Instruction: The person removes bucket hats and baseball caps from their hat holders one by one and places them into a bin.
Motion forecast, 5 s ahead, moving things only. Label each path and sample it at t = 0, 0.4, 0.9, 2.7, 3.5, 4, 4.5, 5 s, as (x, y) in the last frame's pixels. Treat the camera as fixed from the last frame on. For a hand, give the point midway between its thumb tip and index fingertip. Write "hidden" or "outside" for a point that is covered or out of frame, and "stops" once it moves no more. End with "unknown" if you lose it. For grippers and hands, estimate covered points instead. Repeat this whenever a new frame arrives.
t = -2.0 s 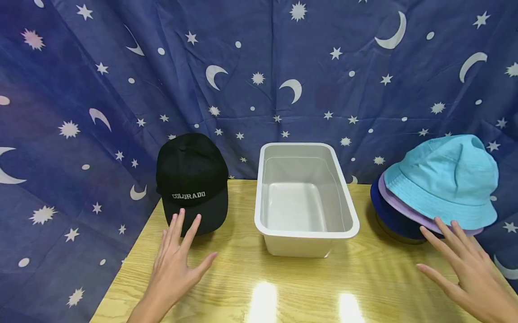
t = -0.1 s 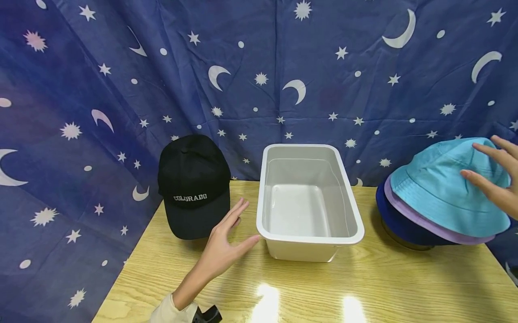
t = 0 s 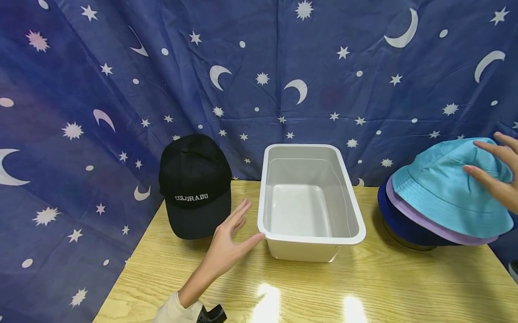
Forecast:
light blue bucket hat: (455, 186) (455, 186) (455, 186) hidden hidden (371, 141) (346, 146) (323, 152)
left hand: (256, 218) (266, 219) (272, 221) (271, 234) stops
right hand: (471, 150) (471, 136) (460, 142) unknown

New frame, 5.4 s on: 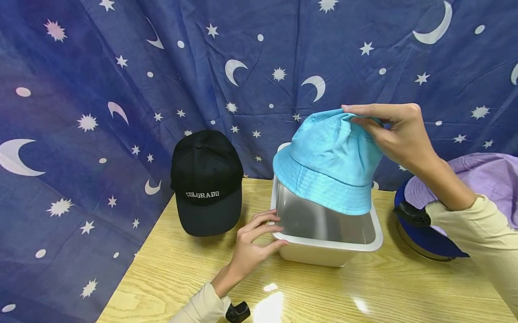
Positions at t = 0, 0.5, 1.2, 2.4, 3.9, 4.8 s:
light blue bucket hat: (329, 161) (321, 173) (319, 175) (318, 196) (315, 212) (315, 212)
right hand: (350, 116) (339, 131) (338, 134) (329, 160) (324, 193) (328, 192)

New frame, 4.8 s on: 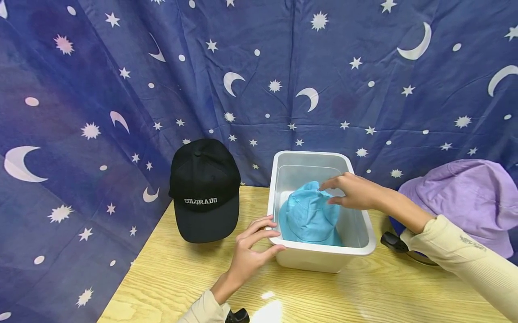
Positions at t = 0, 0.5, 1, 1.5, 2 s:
right hand: (322, 196) (339, 193) (357, 187) (375, 183) (396, 181)

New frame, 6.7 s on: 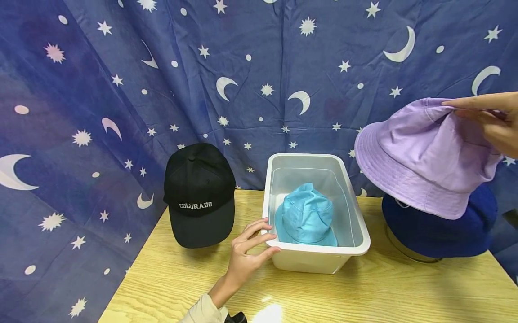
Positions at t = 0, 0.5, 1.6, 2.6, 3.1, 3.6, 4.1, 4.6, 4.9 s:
lavender bucket hat: (429, 157) (405, 158) (356, 158) (321, 175) (312, 177) (311, 187) (313, 194) (310, 205) (307, 210)
right hand: (459, 105) (433, 107) (381, 113) (339, 136) (330, 140) (327, 151) (327, 160) (320, 172) (314, 180)

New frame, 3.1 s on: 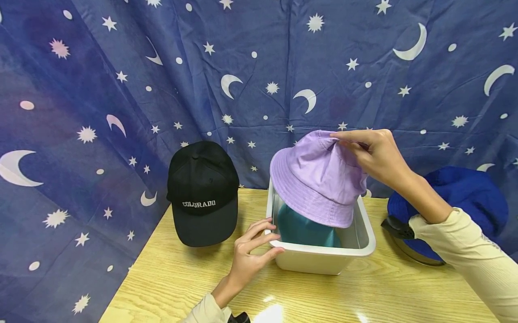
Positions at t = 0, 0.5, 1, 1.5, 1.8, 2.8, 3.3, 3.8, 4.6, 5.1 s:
lavender bucket hat: (319, 178) (317, 188) (318, 195) (315, 206) (312, 211) stops
right hand: (337, 140) (334, 151) (333, 160) (326, 173) (320, 181) (321, 191) (334, 183) (347, 181) (369, 182) (384, 182)

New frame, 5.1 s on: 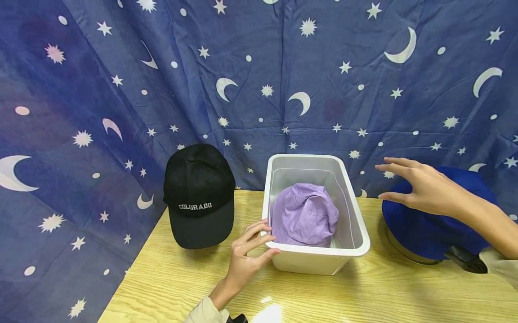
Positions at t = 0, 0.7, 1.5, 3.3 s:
dark blue bucket hat: (437, 220) (437, 220) (437, 220) (446, 207)
right hand: (377, 183) (399, 185) (431, 183) (490, 166)

